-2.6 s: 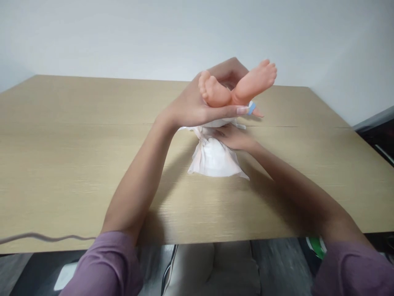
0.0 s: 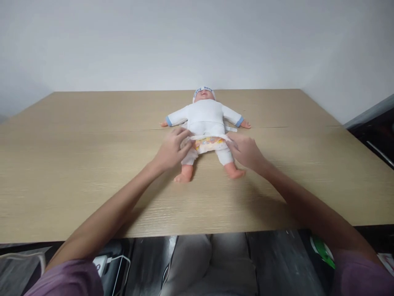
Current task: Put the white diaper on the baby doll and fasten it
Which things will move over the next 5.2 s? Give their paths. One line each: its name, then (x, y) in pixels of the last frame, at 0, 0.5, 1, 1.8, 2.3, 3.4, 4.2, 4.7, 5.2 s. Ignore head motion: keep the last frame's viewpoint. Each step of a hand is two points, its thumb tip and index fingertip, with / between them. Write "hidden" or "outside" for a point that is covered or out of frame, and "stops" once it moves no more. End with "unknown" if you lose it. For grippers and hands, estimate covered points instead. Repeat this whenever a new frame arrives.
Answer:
baby doll in white outfit: (206, 121) (205, 120) (205, 135) stops
white diaper with orange print: (209, 145) (206, 126) (205, 143) (208, 149) (207, 152) (205, 149) (205, 148) (200, 146) (205, 144)
left hand: (194, 140)/(195, 141) (199, 107)/(194, 112) (190, 124)/(190, 127) (225, 140)/(221, 131) (220, 143)/(219, 124) (182, 128)/(175, 139) (190, 132)/(188, 130) (197, 157)/(198, 158) (205, 160)/(195, 162)
right hand: (226, 141)/(226, 146) (214, 110)/(217, 119) (222, 131)/(227, 137) (235, 139)/(243, 146) (214, 130)/(216, 131) (187, 141)/(185, 132) (194, 132)/(188, 123) (203, 148)/(199, 145) (210, 162)/(215, 165)

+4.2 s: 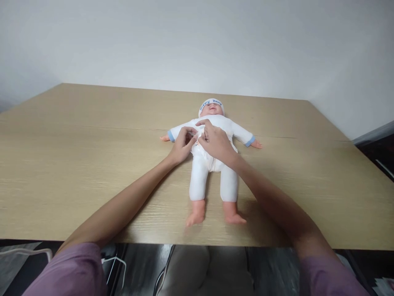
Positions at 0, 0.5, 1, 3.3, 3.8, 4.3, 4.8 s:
baby doll in white outfit: (214, 141) (214, 141) (214, 141) (214, 141) (214, 141) (210, 144) (218, 149)
white diaper with orange print: (212, 154) (210, 152) (213, 150) (212, 152) (212, 151) (210, 152) (221, 157)
left hand: (199, 136)/(196, 134) (206, 163)/(206, 165) (212, 166)/(202, 168) (207, 158)/(201, 162) (188, 152)/(186, 151) (192, 134)/(188, 122) (192, 135)/(183, 129)
right hand: (202, 136)/(197, 127) (214, 155)/(210, 152) (216, 169)/(222, 173) (224, 166)/(224, 166) (239, 165)/(236, 159) (233, 136)/(238, 124) (240, 136)/(241, 132)

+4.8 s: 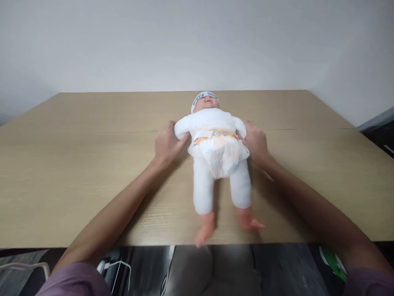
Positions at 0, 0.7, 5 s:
baby doll in white outfit: (215, 146) outside outside
white diaper with orange print: (219, 154) outside (233, 251)
left hand: (186, 133)/(178, 127) outside outside
right hand: (237, 130)/(238, 127) outside/(235, 279) (234, 243)/(230, 232)

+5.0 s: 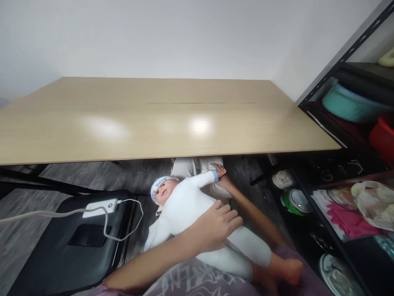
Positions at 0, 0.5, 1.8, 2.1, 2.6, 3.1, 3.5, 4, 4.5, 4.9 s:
baby doll in white outfit: (206, 224) (204, 223) (200, 154) (200, 156) (194, 130) (195, 101) (196, 101) (195, 95) stops
white diaper with orange print: (208, 174) (217, 184) hidden hidden hidden hidden hidden hidden (213, 176) (214, 185)
left hand: (227, 231)/(236, 225) (227, 234)/(237, 228) (177, 141)/(178, 136) (172, 143)/(166, 138) (173, 119)/(167, 117) (173, 98)/(167, 95) (170, 101)/(166, 96) (165, 96)/(163, 93) (198, 176)/(198, 182) (210, 181)/(206, 181)
right hand: (208, 168)/(207, 166) (212, 171)/(208, 167) (223, 135)/(224, 131) (226, 140)/(227, 135) (216, 119)/(220, 119) (212, 98)/(217, 97) (217, 101)/(220, 93) (217, 109)/(226, 95) (227, 175)/(229, 171) (218, 173)/(220, 176)

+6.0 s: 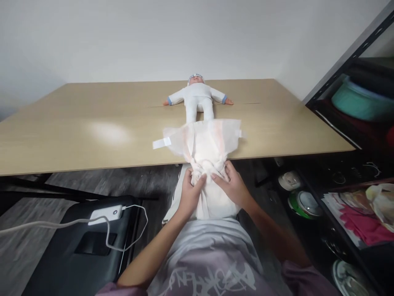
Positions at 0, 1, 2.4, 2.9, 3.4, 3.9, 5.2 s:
baby doll in white outfit: (198, 99) (198, 99) (197, 85) (194, 88) (196, 95) (195, 97) (196, 99)
white diaper with orange print: (208, 164) (201, 167) hidden hidden (199, 126) (199, 126) (197, 104)
left hand: (208, 176)/(201, 174) (182, 147)/(185, 140) (203, 78)/(206, 75) (202, 89)/(203, 83) (192, 118)/(195, 109) (181, 129)/(190, 122) (188, 85)/(188, 92)
right hand: (212, 177)/(216, 169) (194, 160)/(194, 144) unknown

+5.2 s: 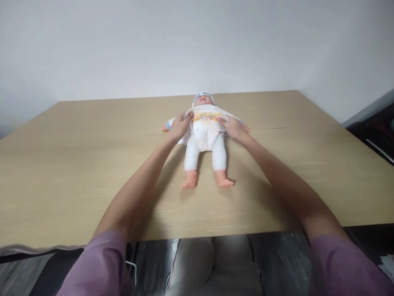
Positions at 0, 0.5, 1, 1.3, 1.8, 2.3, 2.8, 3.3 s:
baby doll in white outfit: (205, 126) (206, 138) stops
white diaper with orange print: (206, 130) (206, 146) (211, 149) (210, 151) (210, 150) (208, 153) (205, 148) (204, 153)
left hand: (196, 112)/(195, 117) (195, 128)/(192, 138) (214, 133)/(214, 130) (224, 142)/(222, 135) (225, 146)/(221, 132) (223, 146)/(220, 130) (183, 150)/(181, 146) (179, 151)/(168, 158)
right hand: (214, 116)/(217, 123) (217, 132)/(220, 139) (237, 145)/(239, 147) (232, 150)/(240, 150) (231, 137)/(238, 144) (222, 144)/(216, 135) (223, 144)/(213, 133) (191, 143)/(193, 141)

